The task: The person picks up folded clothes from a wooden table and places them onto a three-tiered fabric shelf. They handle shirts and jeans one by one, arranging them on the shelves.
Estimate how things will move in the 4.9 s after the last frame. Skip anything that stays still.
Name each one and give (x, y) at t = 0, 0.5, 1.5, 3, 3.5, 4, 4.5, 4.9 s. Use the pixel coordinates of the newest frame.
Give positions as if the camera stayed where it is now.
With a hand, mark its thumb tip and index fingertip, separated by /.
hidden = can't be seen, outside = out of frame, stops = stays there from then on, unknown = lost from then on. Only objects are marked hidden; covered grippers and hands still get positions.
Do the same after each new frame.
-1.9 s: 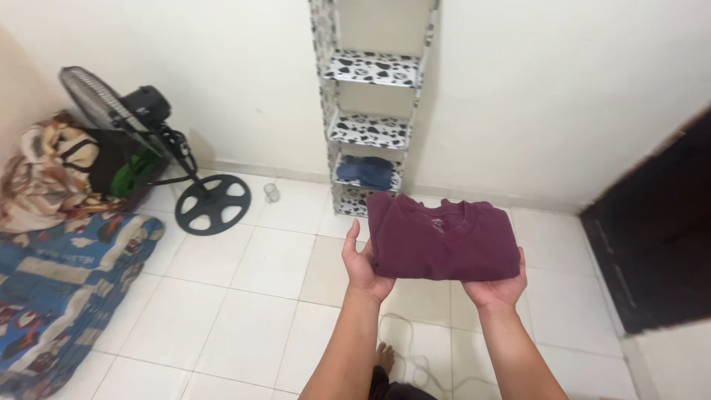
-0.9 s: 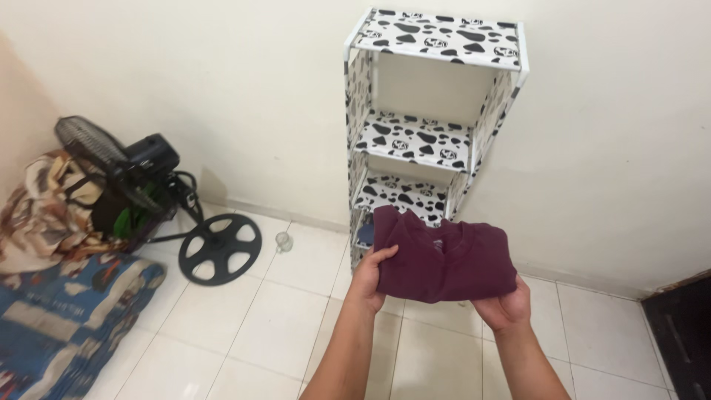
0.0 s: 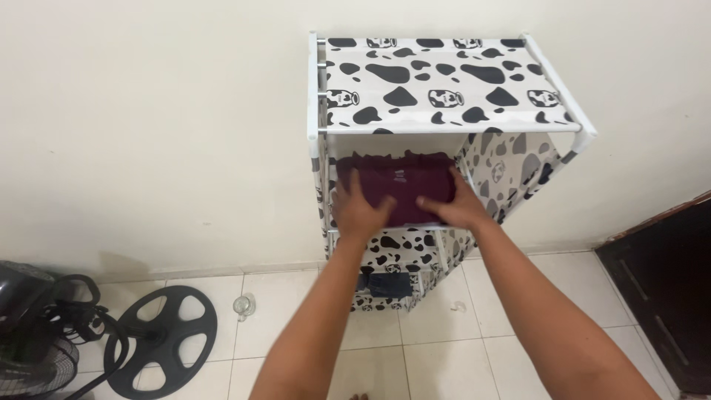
folded maroon shirt: (398, 190) (398, 194) (400, 196) (405, 207) stops
left hand: (392, 201)/(352, 171) (393, 226)/(372, 189) (398, 230)/(375, 193) (548, 307)/(569, 286) outside outside outside outside
right hand: (419, 203)/(454, 169) (424, 223)/(447, 183) (429, 224)/(449, 185) (579, 296)/(577, 287) outside outside outside outside

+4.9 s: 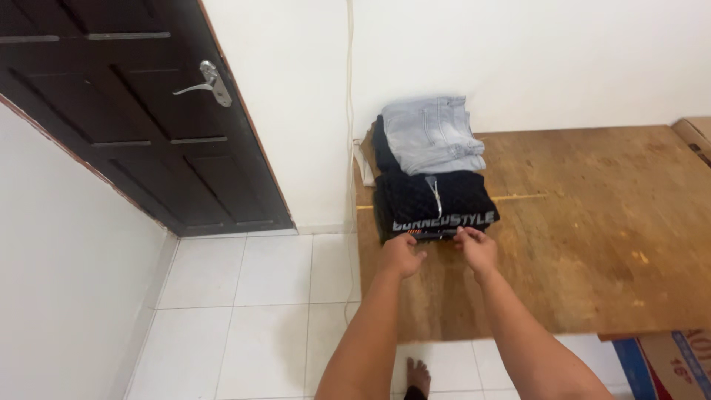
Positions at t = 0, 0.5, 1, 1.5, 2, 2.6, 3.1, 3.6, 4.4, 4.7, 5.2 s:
folded black zip-neck top: (433, 199) (413, 202) (417, 189) (416, 209) (352, 277) outside outside outside outside outside outside
left hand: (424, 255)/(413, 243) (397, 208)/(403, 221) (398, 200)/(390, 197) (359, 204)/(376, 184) (273, 318)/(298, 276) outside outside outside unknown
right hand: (460, 228)/(461, 229) (447, 196)/(441, 215) (493, 188)/(456, 180) (452, 185)/(425, 177) (380, 236)/(361, 240) outside outside outside outside outside outside

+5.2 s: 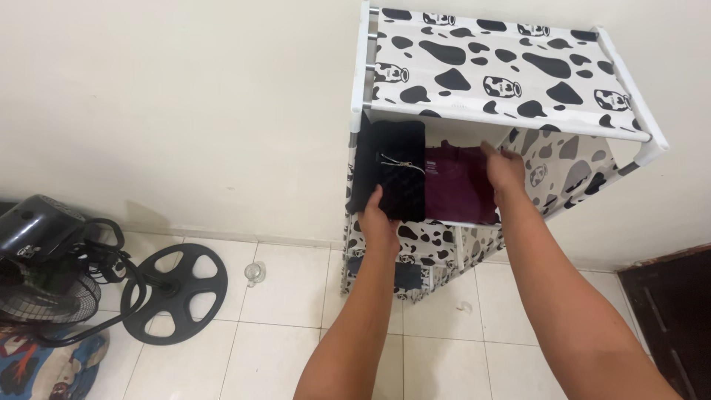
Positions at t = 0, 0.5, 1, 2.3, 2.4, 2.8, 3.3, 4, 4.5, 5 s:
folded maroon shirt: (453, 184) (457, 185) (483, 187) (482, 197) (485, 199) (488, 193) (496, 194) (497, 186) (490, 187) (485, 188)
folded black zip-neck top: (390, 169) (395, 169) (400, 174) (401, 175) (401, 175) (401, 175) (401, 175) (406, 173) (397, 172) (393, 174)
left hand: (379, 186)/(378, 184) (400, 182)/(392, 187) (394, 191)/(383, 193) (450, 204)/(439, 219) (450, 194)/(437, 215) (459, 172)/(442, 189) (471, 158)/(439, 154) (434, 236)/(438, 189) (389, 217)/(412, 197) (419, 228)/(417, 184)
right hand: (484, 144)/(505, 153) (457, 167)/(468, 180) (519, 181)/(535, 185) (493, 212)/(519, 202) (494, 214)/(518, 204) (492, 216)/(515, 205) (498, 222)/(525, 211) (446, 195)/(443, 180) (430, 192)/(437, 173) (434, 171)/(441, 149)

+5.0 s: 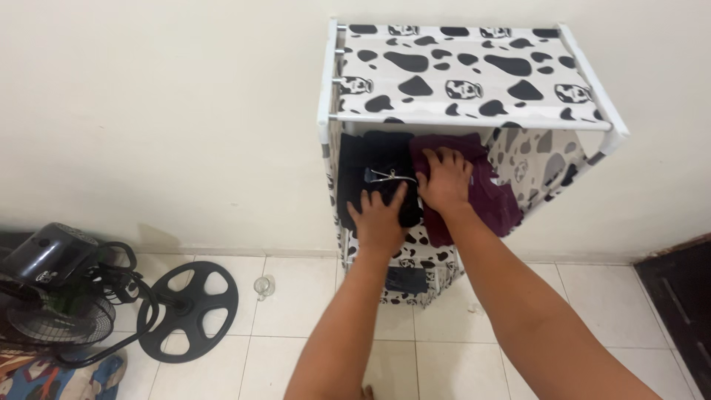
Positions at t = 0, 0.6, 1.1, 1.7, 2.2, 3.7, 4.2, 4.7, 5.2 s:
left hand: (407, 230)/(402, 186) (402, 221)/(405, 190) (403, 230)/(407, 191) (417, 241)/(409, 201) (488, 289)/(491, 256) outside outside outside outside
right hand: (420, 173)/(426, 151) (421, 163)/(430, 136) (434, 191)/(457, 168) (444, 195)/(467, 177) (500, 276)/(516, 258) outside outside outside outside

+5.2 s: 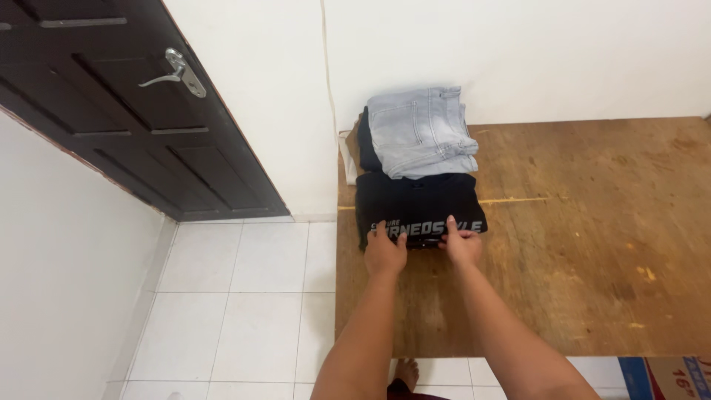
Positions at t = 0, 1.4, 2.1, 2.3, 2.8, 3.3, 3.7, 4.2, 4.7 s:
folded black BorneoStyle T-shirt: (420, 209) (418, 213) (421, 203) (424, 200) (427, 207) (425, 208) (417, 212) (377, 228) (254, 308)
left hand: (403, 234)/(382, 221) (381, 234)/(357, 229) (379, 209)/(371, 201) (371, 207)/(357, 206) (349, 214)/(377, 218) (349, 215)/(377, 199) (321, 219)/(363, 196) (274, 249)/(329, 220) (135, 361)/(210, 299)
right hand: (449, 214)/(453, 232) (444, 229)/(467, 233) (472, 192)/(468, 197) (479, 195)/(458, 192) (519, 243)/(462, 223) (513, 229)/(466, 204) (479, 210)/(456, 193) (463, 209)/(425, 186) (358, 234)/(311, 224)

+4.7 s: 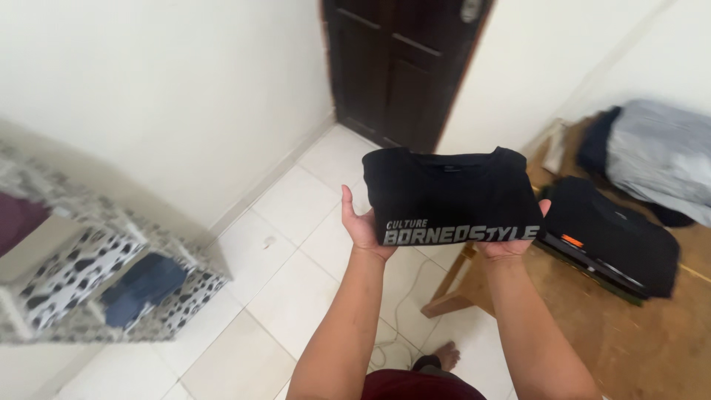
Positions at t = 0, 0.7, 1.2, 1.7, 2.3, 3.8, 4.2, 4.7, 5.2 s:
folded black BorneoStyle T-shirt: (451, 199) (262, 245) (137, 304) outside outside outside outside outside outside
left hand: (342, 185)/(401, 178) (152, 277)/(191, 243) (4, 389)/(48, 337) outside outside outside outside outside outside
right hand: (548, 200)/(512, 167) (346, 197)/(303, 183) (208, 219)/(163, 225) outside/(9, 275) outside outside outside outside outside

